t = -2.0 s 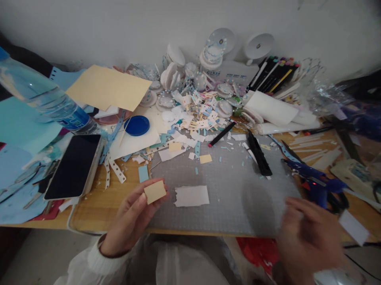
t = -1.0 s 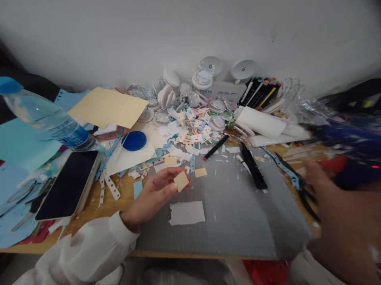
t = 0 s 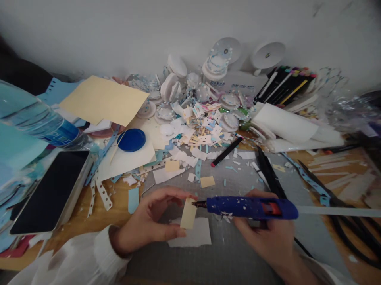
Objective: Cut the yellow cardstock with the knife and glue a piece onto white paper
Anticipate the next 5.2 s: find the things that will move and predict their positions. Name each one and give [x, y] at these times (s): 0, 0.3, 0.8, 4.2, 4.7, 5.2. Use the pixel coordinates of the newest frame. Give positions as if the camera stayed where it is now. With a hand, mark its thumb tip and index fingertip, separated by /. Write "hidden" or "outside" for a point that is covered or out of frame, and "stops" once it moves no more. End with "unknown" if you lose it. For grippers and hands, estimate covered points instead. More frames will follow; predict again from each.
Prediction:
blue hot glue gun: [251, 208] [249, 209] [252, 214] [261, 226] [258, 234] [259, 242]
right hand: [236, 205]/[242, 201] [236, 206]/[242, 202] [238, 207]/[243, 204] [240, 222]/[247, 215] [236, 234]/[242, 221] [238, 238]/[244, 221]

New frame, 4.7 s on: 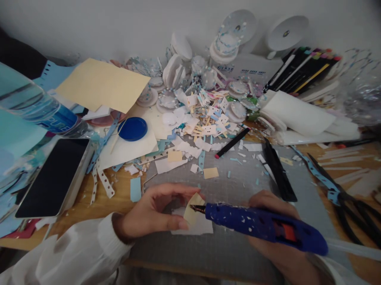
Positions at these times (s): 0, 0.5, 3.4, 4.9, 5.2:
small yellow cardstock rectangle: [193, 210] [193, 209] [194, 254] [194, 223] [193, 221]
blue hot glue gun: [263, 225] [266, 233] [343, 210] stops
left hand: [188, 231]/[196, 191] [188, 232]/[197, 190] [199, 265]/[196, 215] [172, 250]/[185, 231] [170, 247]/[184, 231]
right hand: [240, 224]/[247, 212] [243, 228]/[250, 212] outside [199, 232]/[199, 220] [199, 229]/[197, 216]

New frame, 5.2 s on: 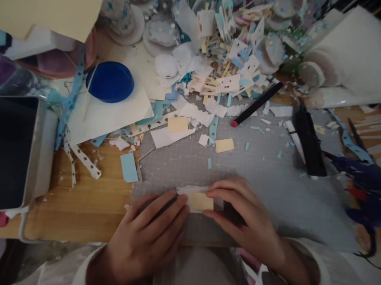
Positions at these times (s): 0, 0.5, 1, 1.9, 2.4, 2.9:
small yellow cardstock rectangle: [201, 201] [201, 199] [202, 200] [202, 214] [195, 257] hidden
torn white paper piece: [200, 199] [200, 199] [200, 199] [195, 205] [190, 244] [182, 242]
left hand: [175, 227]/[190, 211] [177, 222]/[190, 210] [178, 224]/[190, 210] [197, 256]/[199, 219] [188, 251]/[195, 249] [187, 273]/[180, 262]
right hand: [208, 209]/[207, 197] [210, 204]/[208, 193] [210, 205]/[208, 193] [236, 239]/[228, 222] [289, 260]/[288, 264] outside/[217, 259]

